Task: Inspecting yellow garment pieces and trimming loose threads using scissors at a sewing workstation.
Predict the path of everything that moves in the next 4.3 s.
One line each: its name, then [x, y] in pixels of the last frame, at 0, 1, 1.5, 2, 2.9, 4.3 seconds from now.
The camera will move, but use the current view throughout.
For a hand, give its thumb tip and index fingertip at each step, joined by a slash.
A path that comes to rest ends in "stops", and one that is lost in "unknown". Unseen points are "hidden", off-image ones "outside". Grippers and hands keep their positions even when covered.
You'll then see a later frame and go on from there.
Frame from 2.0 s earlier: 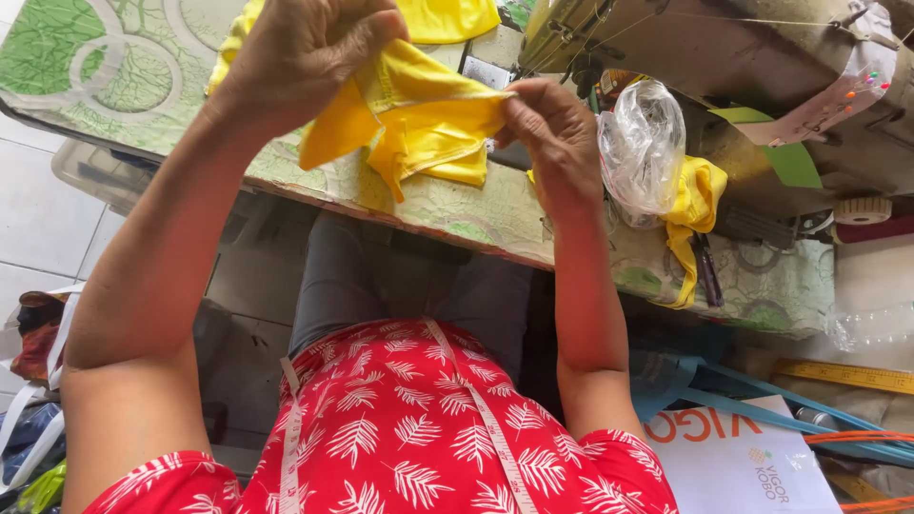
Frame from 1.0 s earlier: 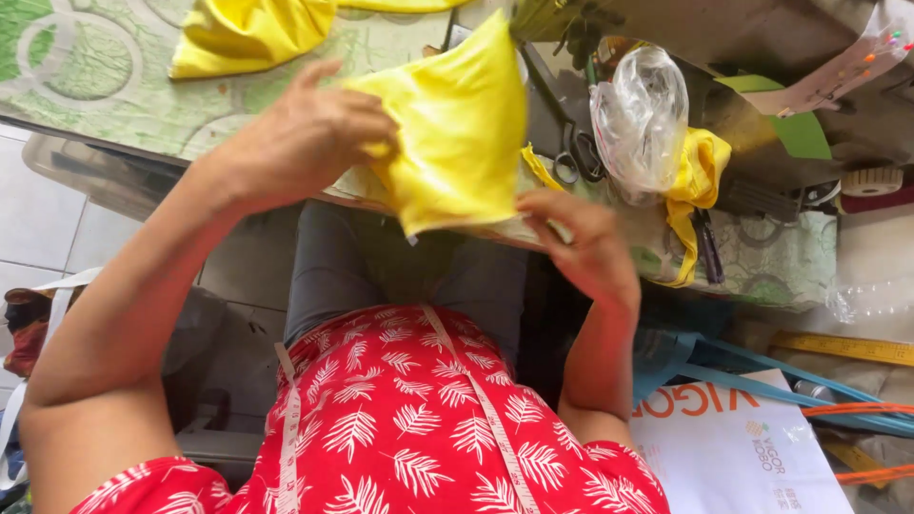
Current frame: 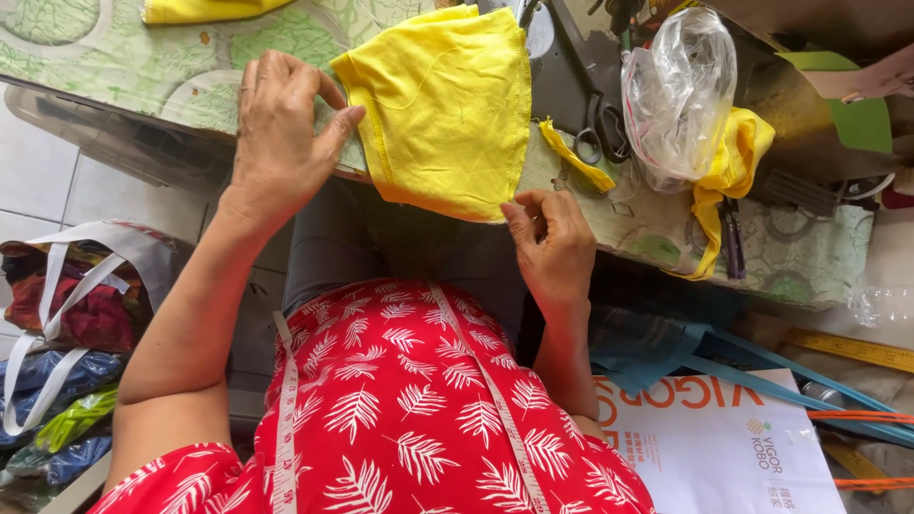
yellow sleeve piece: [443, 117] [436, 118] [435, 117] [444, 120] [435, 139] [463, 83]
yellow sleeveless T-shirt: [211, 9] hidden hidden hidden hidden outside
left hand: [358, 112]/[330, 103] [367, 119]/[349, 123] [359, 112]/[356, 106] [400, 117]/[411, 102] [389, 207]/[388, 111] outside
right hand: [506, 205]/[518, 205] [520, 185]/[523, 187] [517, 183]/[524, 180] [532, 150]/[541, 134] [499, 198]/[504, 171] [436, 141]/[430, 112]

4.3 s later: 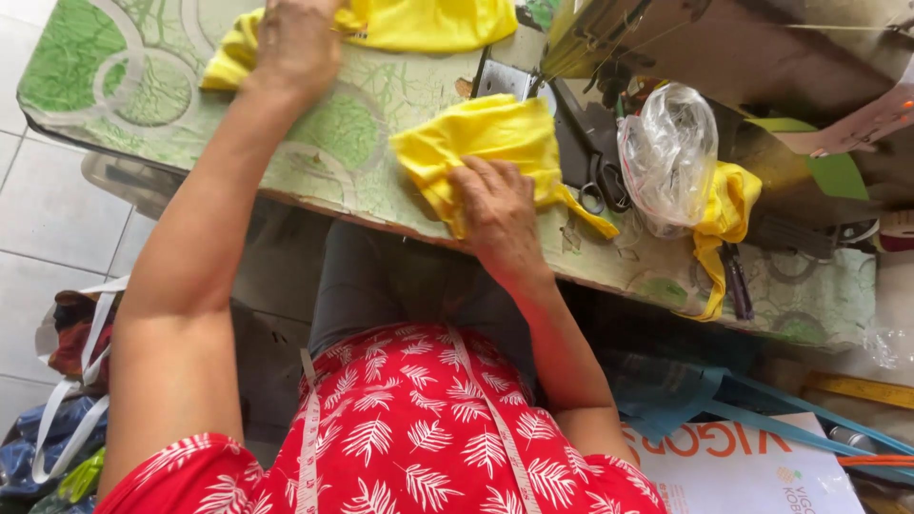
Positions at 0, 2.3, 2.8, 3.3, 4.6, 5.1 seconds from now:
yellow sleeve piece: [483, 146] [546, 160] stops
yellow sleeveless T-shirt: [371, 26] outside outside outside [284, 108] [303, 124]
left hand: [325, 29]/[343, 7] [111, 15]/outside [197, 56]/outside unknown

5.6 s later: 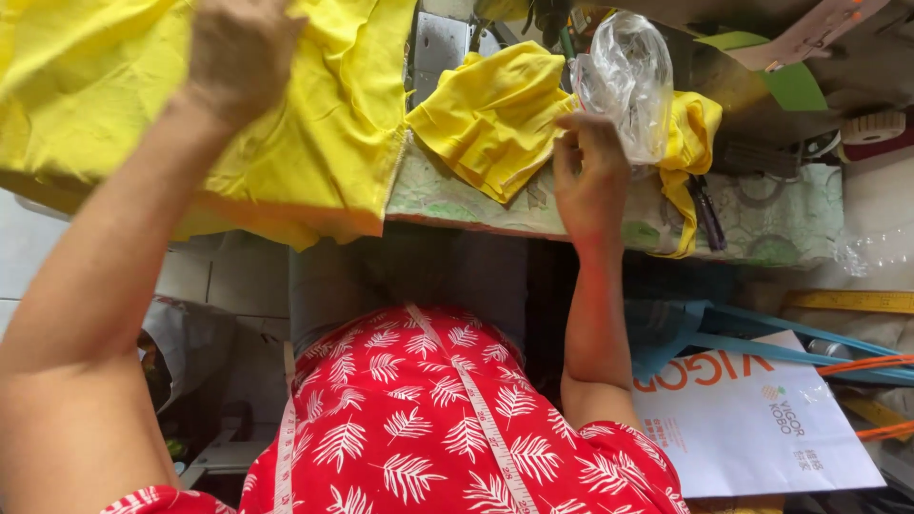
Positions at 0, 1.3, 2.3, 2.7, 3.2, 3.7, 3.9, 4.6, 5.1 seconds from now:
yellow sleeve piece: [493, 119] [703, 134] [648, 142] stops
yellow sleeve piece: hidden [537, 129] [548, 144] [511, 160] [423, 141] [435, 138] [453, 93] [437, 106] [428, 141]
right hand: [561, 140]/[554, 127] [707, 153]/[742, 145] [613, 194]/[654, 148] [552, 143]/[556, 120] [501, 114]/[505, 95] [529, 63]/[546, 54] [568, 67]/[582, 69] [567, 97]/[553, 77] [506, 178]/[499, 165]

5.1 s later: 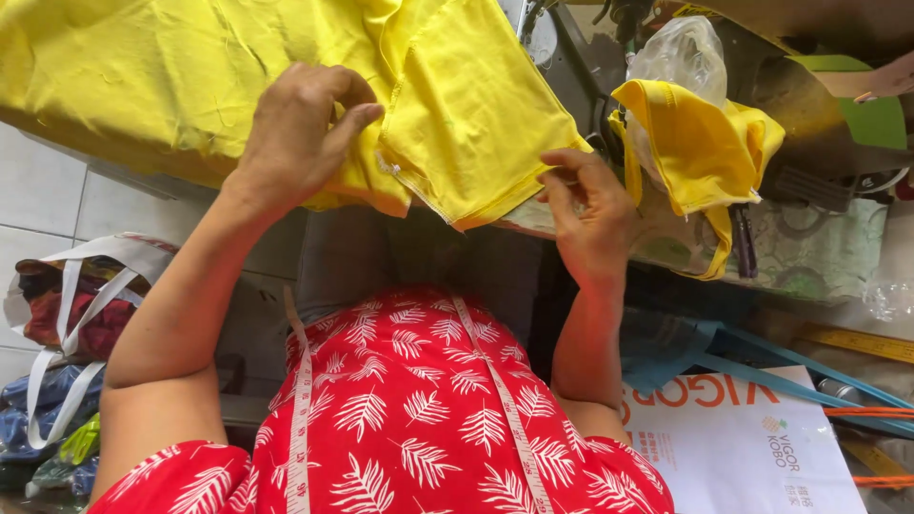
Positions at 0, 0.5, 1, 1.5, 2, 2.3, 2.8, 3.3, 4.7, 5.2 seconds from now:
yellow sleeve piece: [471, 121] [494, 104] [517, 141] [499, 139] [488, 138] [480, 188] [444, 206] [474, 175] [444, 326] [470, 287]
left hand: [380, 111]/[366, 110] [425, 119]/[414, 116] [499, 165]/[499, 165] [492, 108]/[493, 108] [462, 74]/[472, 79] [474, 172]/[478, 132] [467, 118]/[471, 100] [434, 141]/[456, 112] [399, 276]/[445, 283] [387, 303]/[431, 304]
right hand: [550, 174]/[546, 159] [443, 185]/[446, 161] [623, 140]/[618, 127] [487, 153]/[509, 134] [526, 144]/[521, 133] [564, 124]/[550, 109] [460, 204]/[504, 134] [569, 137]/[561, 120] [567, 360]/[552, 361] [610, 302]/[589, 303]

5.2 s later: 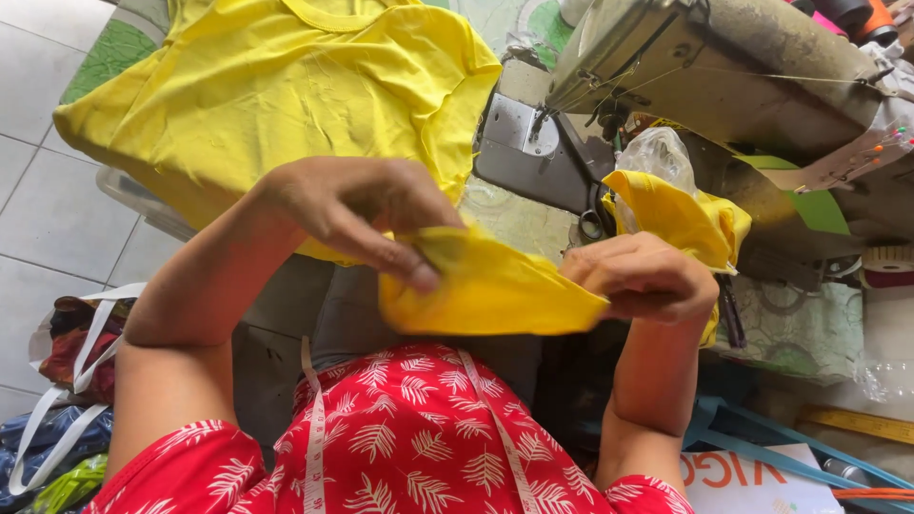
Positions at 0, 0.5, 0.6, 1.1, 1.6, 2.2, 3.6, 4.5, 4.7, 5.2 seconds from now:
yellow sleeve piece: [488, 288] [482, 259] [504, 294] [544, 259] [560, 244] [536, 221] [538, 62] hidden hidden hidden
yellow sleeveless T-shirt: [293, 107] [293, 107] [293, 107] [294, 122] [294, 125] [309, 133] [328, 207] [356, 199] [352, 172] [337, 196]
left hand: [429, 286]/[459, 294] [470, 147]/[473, 147] [467, 111]/[466, 108] [423, 90]/[446, 85] [420, 46]/[436, 32] [409, 90]/[408, 77] outside [442, 70]/[509, 18] unknown
right hand: [598, 313]/[581, 317] [521, 325]/[518, 317] [548, 310]/[534, 296] [585, 255]/[576, 229] [604, 240]/[597, 214] [569, 202]/[561, 183] [445, 112]/[434, 118] [430, 118]/[428, 128] [410, 162]/[387, 163] [408, 159]/[397, 152]

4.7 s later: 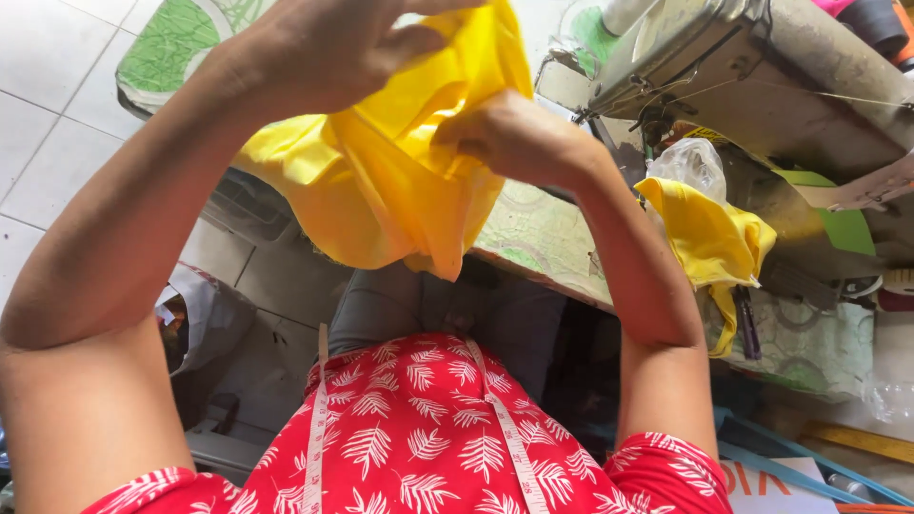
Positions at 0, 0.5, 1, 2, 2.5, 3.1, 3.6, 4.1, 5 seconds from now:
yellow sleeveless T-shirt: [400, 157] [385, 179] [380, 179] [367, 171] [380, 168] [399, 170] [397, 162] stops
right hand: [460, 152]/[436, 151] [458, 148]/[448, 141] [484, 183]/[478, 154] [470, 189]/[475, 183] [485, 167]/[497, 159] [500, 179]/[499, 163] [508, 171]/[508, 173] [520, 179]/[523, 176] [493, 203]/[495, 195]

